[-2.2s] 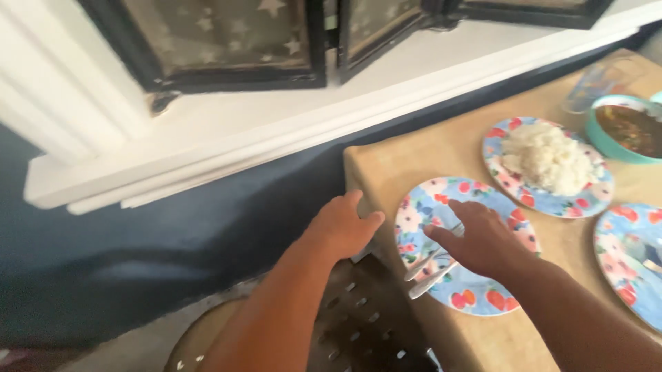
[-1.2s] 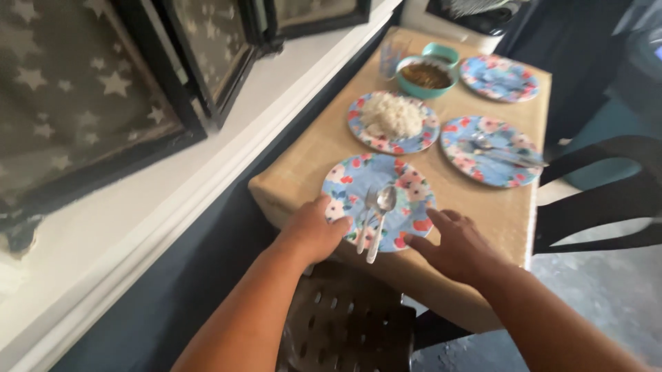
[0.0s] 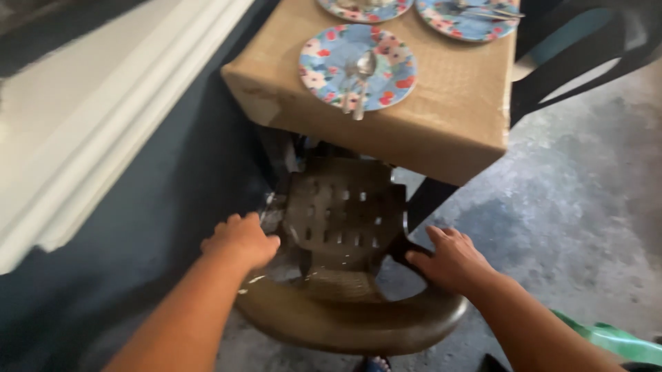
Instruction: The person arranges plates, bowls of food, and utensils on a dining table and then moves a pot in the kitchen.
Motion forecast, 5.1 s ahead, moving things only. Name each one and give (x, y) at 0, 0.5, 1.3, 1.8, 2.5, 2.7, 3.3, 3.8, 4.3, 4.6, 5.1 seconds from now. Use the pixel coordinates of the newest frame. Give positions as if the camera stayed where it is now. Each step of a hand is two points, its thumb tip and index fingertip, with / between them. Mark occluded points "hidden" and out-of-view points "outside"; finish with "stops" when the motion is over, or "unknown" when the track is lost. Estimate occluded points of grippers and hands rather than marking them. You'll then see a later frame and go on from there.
brown plastic armchair: (343, 253) (349, 254) (289, 233) (289, 233) (289, 233) (289, 233) hidden hidden hidden hidden hidden
left hand: (274, 239)/(254, 222) (261, 264)/(242, 239) (235, 208)/(217, 175) (205, 184)/(177, 130) (0, 273)/outside outside outside unknown
right hand: (409, 255)/(429, 226) (426, 282)/(459, 269) (379, 228)/(406, 216) (354, 190)/(391, 166) (126, 204)/(184, 134) (47, 247)/(101, 163) outside unknown

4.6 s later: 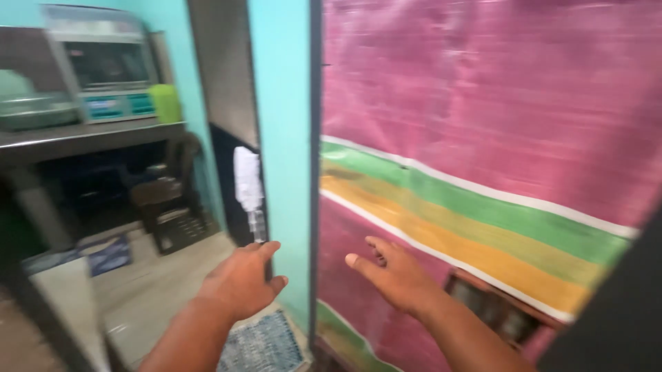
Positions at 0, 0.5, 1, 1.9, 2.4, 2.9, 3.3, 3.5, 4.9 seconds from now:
left hand: (284, 281)/(275, 245) (229, 256)/(213, 225) (223, 237)/(205, 215) (154, 195)/(137, 176) (123, 184)/(103, 167) (100, 178)/(77, 163) (88, 157)/(64, 145) (90, 154)/(67, 143) outside
right hand: (352, 260)/(370, 240) (283, 219)/(294, 212) (261, 198)/(265, 195) (186, 166)/(194, 169) (137, 157)/(139, 164) (114, 149)/(115, 158) (108, 134)/(109, 142) (111, 134)/(112, 143) (13, 127)/(14, 136)

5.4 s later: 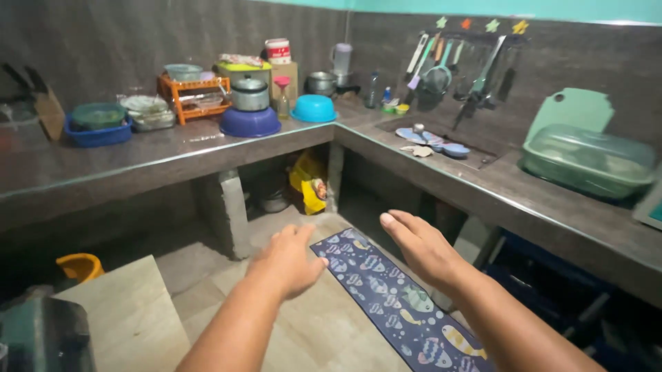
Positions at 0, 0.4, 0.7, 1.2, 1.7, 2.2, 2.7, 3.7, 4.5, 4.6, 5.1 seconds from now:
left hand: (324, 262)/(311, 225) (310, 233)/(291, 204) (267, 215)/(246, 190) (157, 228)/(120, 209) (73, 276)/outside outside outside outside outside outside outside
right hand: (388, 218)/(391, 214) (361, 192)/(359, 193) (308, 177)/(308, 179) (207, 178)/(207, 181) (123, 196)/(117, 202) (46, 263)/(47, 268) outside/(1, 361) outside outside outside (14, 315)/(14, 327)

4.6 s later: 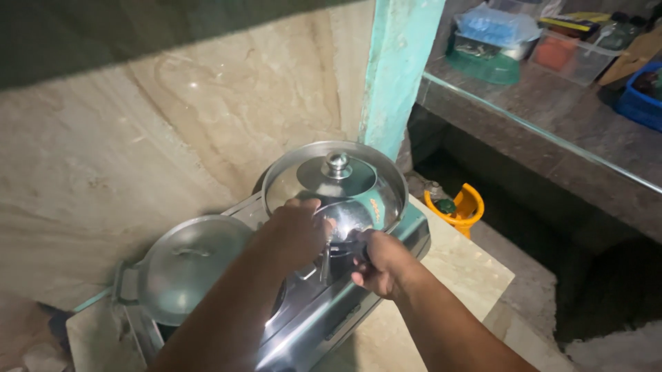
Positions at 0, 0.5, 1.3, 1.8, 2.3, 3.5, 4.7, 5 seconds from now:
steel frying pan: (334, 202) (376, 188) outside outside hidden hidden hidden hidden
steel and glass lid with knob: (335, 187) (379, 173) outside outside hidden hidden hidden hidden
left hand: (328, 219)/(313, 200) (372, 210)/(352, 185) outside outside unknown
right hand: (360, 235)/(349, 238) (395, 223)/(385, 231) outside outside unknown

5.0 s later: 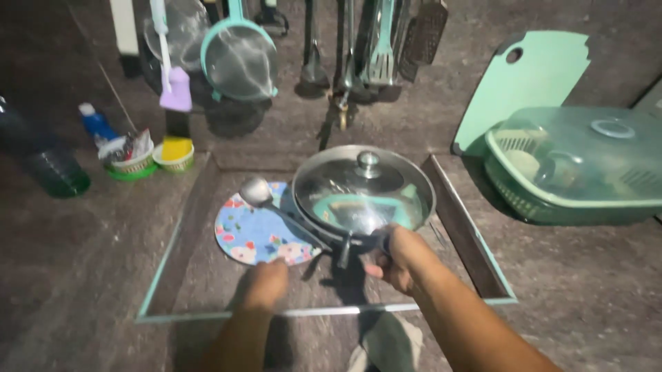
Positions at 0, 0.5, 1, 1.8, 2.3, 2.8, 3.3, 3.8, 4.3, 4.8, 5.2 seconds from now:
steel frying pan: (363, 199) (340, 199) (331, 191) (338, 184) (310, 187) (271, 205) (255, 210) (267, 206) stops
steel and glass lid with knob: (365, 187) (346, 190) (339, 182) (345, 173) (316, 175) (277, 195) (265, 201) (274, 202) (274, 209) (278, 213) (310, 207)
blue floral plate: (264, 224) (264, 224) (260, 223) (249, 233) (173, 232) (119, 253) (111, 254) (119, 248) (137, 243) (162, 227) (200, 210)
metal serving ladle: (281, 214) (281, 214) (277, 209) (274, 225) (200, 219) (145, 238) (132, 238) (138, 232) (154, 229) (171, 213) (205, 198)
left hand: (281, 263)/(274, 275) (272, 260)/(272, 261) (266, 253)/(263, 246) (228, 264)/(229, 257) (159, 289)/(148, 274) (98, 292)/(100, 279) (93, 298)/(83, 284) (90, 284)/(89, 277) (103, 286)/(92, 273) (104, 258)/(110, 254) (145, 234)/(150, 227)
right hand: (386, 230)/(375, 232) (368, 233)/(358, 238) (360, 224)/(352, 230) (366, 211)/(359, 218) (337, 212)/(329, 216) (301, 233)/(291, 235) (287, 240)/(276, 244) (286, 232)/(301, 246) (277, 206)/(293, 181) (262, 194)/(268, 176) (292, 182)/(297, 174)

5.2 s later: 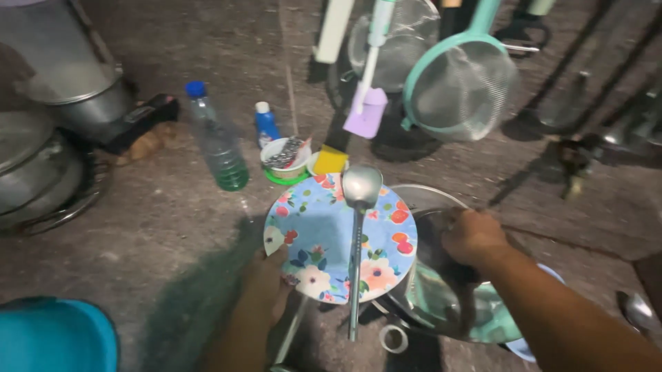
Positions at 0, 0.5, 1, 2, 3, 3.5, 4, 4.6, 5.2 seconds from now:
steel and glass lid with knob: (460, 267) (562, 307) (565, 316) outside outside (628, 330) (573, 321) (443, 277) (418, 251)
blue floral plate: (340, 238) (382, 241) (397, 257) (379, 241) (379, 241) (379, 241) (379, 241) (379, 241) hidden
metal serving ladle: (357, 238) (409, 246) (427, 266) (466, 301) stops
blue mouse-shaped divided dish: (538, 310) (538, 310) (538, 310) (538, 310) (567, 328) (488, 259) (466, 260) (448, 261) (448, 261)
left hand: (284, 247)/(288, 238) (339, 241)/(344, 233) (360, 246)/(364, 242) (492, 323)/(471, 310) (503, 315)/(505, 326) (409, 260)/(408, 273) (382, 244)/(359, 241) (364, 258)/(354, 260) (378, 266)/(370, 269)
right hand: (447, 230)/(452, 218) (565, 256)/(573, 238) (577, 269)/(593, 257) outside outside outside (612, 282)/(618, 268) (459, 243)/(467, 218) (456, 235)/(463, 207)

